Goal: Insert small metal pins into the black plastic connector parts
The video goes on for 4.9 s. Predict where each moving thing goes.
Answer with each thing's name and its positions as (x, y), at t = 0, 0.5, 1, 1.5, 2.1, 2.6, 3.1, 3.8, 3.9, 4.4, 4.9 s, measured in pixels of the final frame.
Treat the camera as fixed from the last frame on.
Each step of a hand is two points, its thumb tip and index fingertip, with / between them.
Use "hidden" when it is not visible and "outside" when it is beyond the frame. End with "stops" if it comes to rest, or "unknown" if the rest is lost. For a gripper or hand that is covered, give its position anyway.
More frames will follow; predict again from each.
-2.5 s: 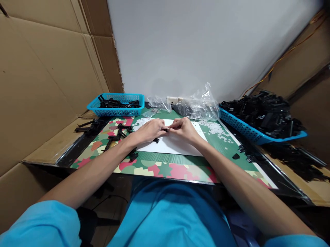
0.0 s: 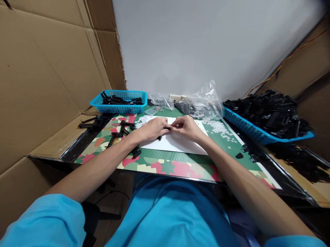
black plastic connector: (169, 128) (169, 128) (168, 128) (169, 128) (171, 127) (170, 127) (169, 127) (168, 126) (170, 126) (176, 117) (233, 119)
left hand: (172, 131)/(169, 134) (171, 130)/(167, 133) (170, 130)/(168, 132) (170, 130)/(167, 134) (172, 131)/(171, 133) (171, 131)/(167, 133) (172, 131)/(168, 134) (171, 129)/(171, 132) (172, 129)/(171, 131) (173, 121)/(176, 118) (173, 120)/(178, 112)
right hand: (174, 128)/(170, 130) (173, 127)/(169, 129) (173, 128)/(168, 129) (173, 129)/(170, 132) (176, 120)/(175, 125) (170, 117)/(174, 121) (169, 118)/(173, 123) (172, 117)/(174, 121) (178, 111)/(179, 115) (187, 111)/(182, 113) (243, 115)/(241, 110)

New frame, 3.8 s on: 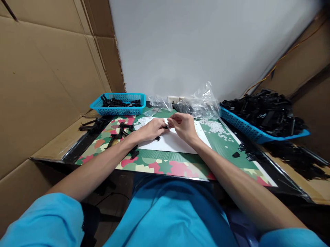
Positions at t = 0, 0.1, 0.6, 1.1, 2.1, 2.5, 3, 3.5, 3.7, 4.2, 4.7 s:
black plastic connector: (166, 127) (168, 127) (173, 117) (228, 118) hidden hidden (311, 172) (314, 171) (307, 173) (304, 171) (304, 171)
left hand: (169, 130)/(169, 133) (169, 129)/(168, 132) (170, 122)/(173, 119) (169, 121)/(175, 113) (167, 123)/(169, 123) (167, 124)/(169, 124) (166, 124)/(169, 124) (166, 124)/(168, 124) (166, 125)/(169, 124) (163, 121)/(167, 122) (156, 137)/(160, 130)
right hand: (168, 118)/(171, 122) (175, 112)/(175, 116) (184, 111)/(178, 114) (235, 115)/(234, 110) unknown

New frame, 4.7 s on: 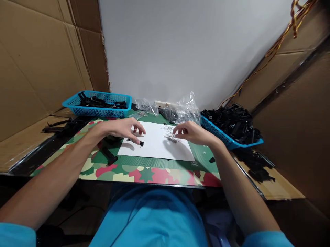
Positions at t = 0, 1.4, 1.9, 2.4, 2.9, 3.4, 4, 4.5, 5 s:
black plastic connector: (136, 141) (148, 131) (147, 130) (149, 131) (150, 128) (153, 132) (153, 132) (154, 130) (155, 130)
left hand: (138, 142)/(144, 135) (149, 129)/(149, 131) (151, 132)/(154, 130) (155, 132)/(154, 135) (155, 128)/(154, 131) (155, 136)/(154, 134) (153, 137)/(152, 134) stops
right hand: (175, 136)/(174, 137) (163, 129)/(162, 131) (161, 130)/(158, 127) (155, 132)/(157, 131) (156, 128)/(156, 131) (158, 131)/(159, 134) (156, 134)/(154, 137) (156, 134)/(157, 138) (155, 134)/(156, 138)

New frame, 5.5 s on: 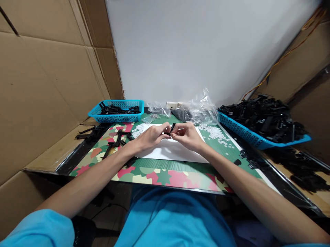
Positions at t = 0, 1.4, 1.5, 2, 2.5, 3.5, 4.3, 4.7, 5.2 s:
black plastic connector: (171, 130) (172, 125) (172, 124) (171, 123) (171, 122) (172, 126) (174, 143) stops
left hand: (168, 135)/(169, 133) (166, 131)/(167, 130) (166, 131)/(167, 129) (166, 130)/(166, 130) (166, 130)/(166, 129) (169, 131)/(168, 127) (169, 143)/(169, 142) (168, 145)/(170, 145) (169, 145)/(169, 145)
right hand: (171, 135)/(174, 138) (177, 135)/(169, 137) (176, 134)/(168, 135) (174, 131)/(172, 133) (175, 130)/(171, 132) (175, 128)/(174, 123) (176, 125)/(174, 133) (169, 124)/(173, 135) (166, 128)/(171, 137)

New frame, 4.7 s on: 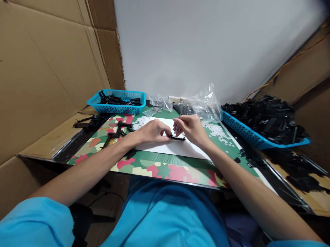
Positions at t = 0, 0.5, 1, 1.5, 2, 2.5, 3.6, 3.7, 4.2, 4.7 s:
black plastic connector: (176, 138) (176, 138) (174, 137) (173, 137) (173, 136) (157, 113) (152, 107) (152, 107) (151, 108) (151, 112)
thin metal pick tool: (176, 128) (176, 126) (176, 128) (177, 127) (178, 125) (178, 114) hidden hidden (181, 119) (181, 119)
left hand: (170, 139)/(171, 139) (171, 140)/(170, 140) (171, 140)/(170, 139) (170, 139)/(168, 140) (169, 139)/(169, 140) (161, 115)/(161, 111) (153, 109)/(153, 106) (153, 109)/(152, 106) (156, 109)/(155, 108) (152, 107)/(153, 106)
right hand: (174, 118)/(176, 129) (170, 122)/(174, 132) (171, 123)/(174, 133) (171, 124)/(175, 135) (172, 124)/(177, 136) (179, 120)/(179, 127) (162, 130)/(162, 130) (163, 130)/(163, 131) (165, 131)/(165, 130) (163, 131)/(162, 131)

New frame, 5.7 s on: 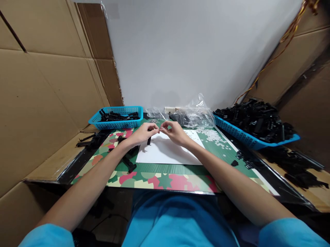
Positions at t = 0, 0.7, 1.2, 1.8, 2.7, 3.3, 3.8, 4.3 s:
black plastic connector: (150, 138) (156, 136) (161, 134) stops
left hand: (159, 130)/(159, 133) (159, 129)/(162, 128) (162, 134)/(166, 128) (163, 137)/(163, 134) (162, 138)/(162, 136) (161, 137)/(161, 136) (161, 139)/(162, 138) (161, 140)/(161, 139)
right hand: (160, 129)/(162, 130) (163, 127)/(168, 129) (165, 129)/(174, 133) (167, 134)/(173, 137) (166, 134)/(168, 138) (166, 134)/(170, 140) (168, 124)/(167, 128) (166, 123)/(168, 130)

